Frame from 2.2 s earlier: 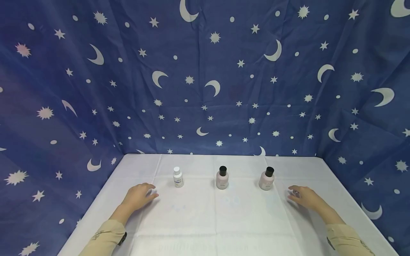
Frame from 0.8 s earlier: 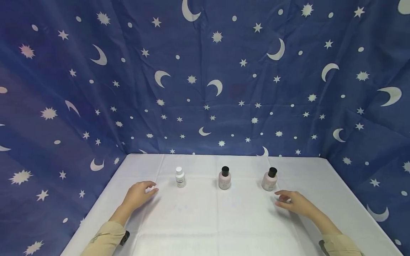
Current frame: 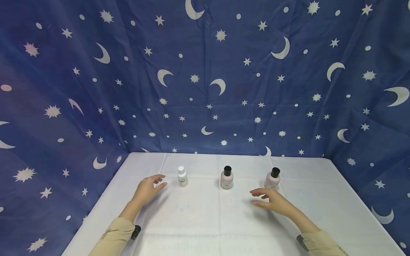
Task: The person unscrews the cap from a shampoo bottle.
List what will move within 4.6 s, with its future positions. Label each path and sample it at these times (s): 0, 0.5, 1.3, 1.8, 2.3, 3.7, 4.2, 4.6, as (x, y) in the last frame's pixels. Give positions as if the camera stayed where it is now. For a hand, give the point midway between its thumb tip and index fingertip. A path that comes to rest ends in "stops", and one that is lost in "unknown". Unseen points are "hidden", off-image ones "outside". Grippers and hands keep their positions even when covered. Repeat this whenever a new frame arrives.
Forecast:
small white bottle: (183, 179) (183, 179) (183, 179) (183, 179) (183, 179) (185, 179) (187, 179) (191, 180)
left hand: (165, 180) (172, 176) (176, 168) (180, 167) (181, 169) (183, 169) (183, 170) (187, 170)
right hand: (251, 198) (231, 200) (203, 191) (193, 182) (189, 179) (185, 177) (186, 178) (189, 179)

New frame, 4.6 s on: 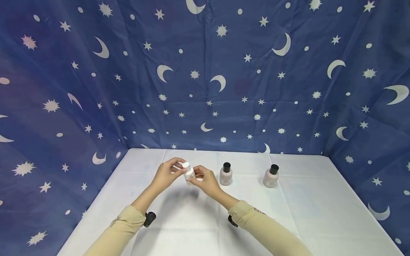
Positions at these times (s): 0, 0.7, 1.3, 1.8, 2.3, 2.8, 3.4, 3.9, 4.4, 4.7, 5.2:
small white bottle: (190, 176) (205, 185) (215, 193) (218, 191) (217, 186) (220, 186) (220, 192) (219, 193) (219, 192) stops
white bottle cap: (186, 166) (202, 171) (210, 175) (212, 175) (212, 172) (215, 173) (216, 179) (213, 181) (214, 176) stops
left hand: (186, 167) (203, 170) (213, 174) (216, 174) (214, 173) (218, 173) (217, 178) (212, 183) (215, 179) (218, 175) (217, 172)
right hand: (189, 176) (204, 182) (212, 187) (215, 186) (213, 181) (218, 182) (217, 188) (216, 190) (216, 188) stops

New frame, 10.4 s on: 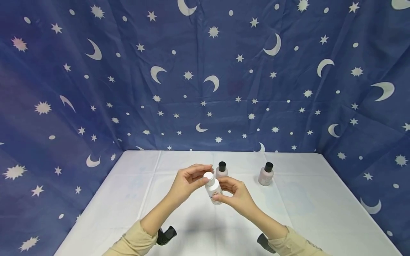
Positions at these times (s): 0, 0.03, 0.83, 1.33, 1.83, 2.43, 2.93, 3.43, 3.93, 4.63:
left hand: (210, 173) (210, 172) (209, 173) (209, 176) (212, 179) (208, 170) (211, 175) (210, 176) (208, 177) (203, 179)

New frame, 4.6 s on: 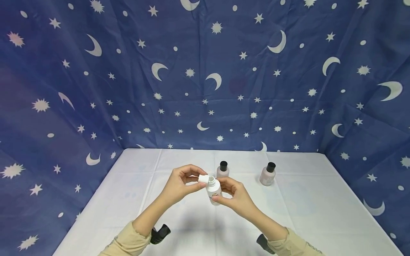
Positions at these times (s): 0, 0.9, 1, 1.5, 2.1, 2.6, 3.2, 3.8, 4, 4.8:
small white bottle: (214, 193) (213, 195) (211, 194) (207, 194) (200, 193) (193, 190) (183, 188) (178, 175) stops
white bottle cap: (203, 179) (193, 182) (191, 183) (185, 191) (179, 194) (173, 196) (170, 201) (172, 204) stops
left hand: (205, 180) (194, 182) (193, 183) (187, 193) (180, 195) (175, 198) (172, 201) (174, 204) stops
right hand: (212, 190) (209, 191) (209, 191) (204, 192) (198, 192) (191, 189) (181, 185) (177, 173) stops

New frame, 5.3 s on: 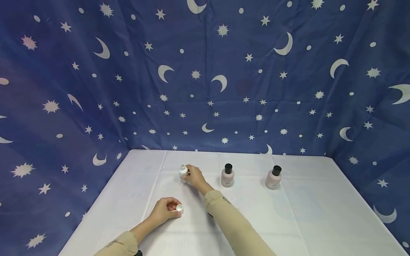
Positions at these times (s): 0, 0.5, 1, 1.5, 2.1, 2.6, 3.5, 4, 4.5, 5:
left hand: (181, 210) (180, 211) (180, 211) (181, 212) (181, 212) (180, 210) (176, 200) (190, 187) (207, 174) (221, 166)
right hand: (182, 173) (184, 174) (188, 175) (191, 180) (197, 188) (203, 195) (224, 202) (237, 202) (242, 195) (238, 187)

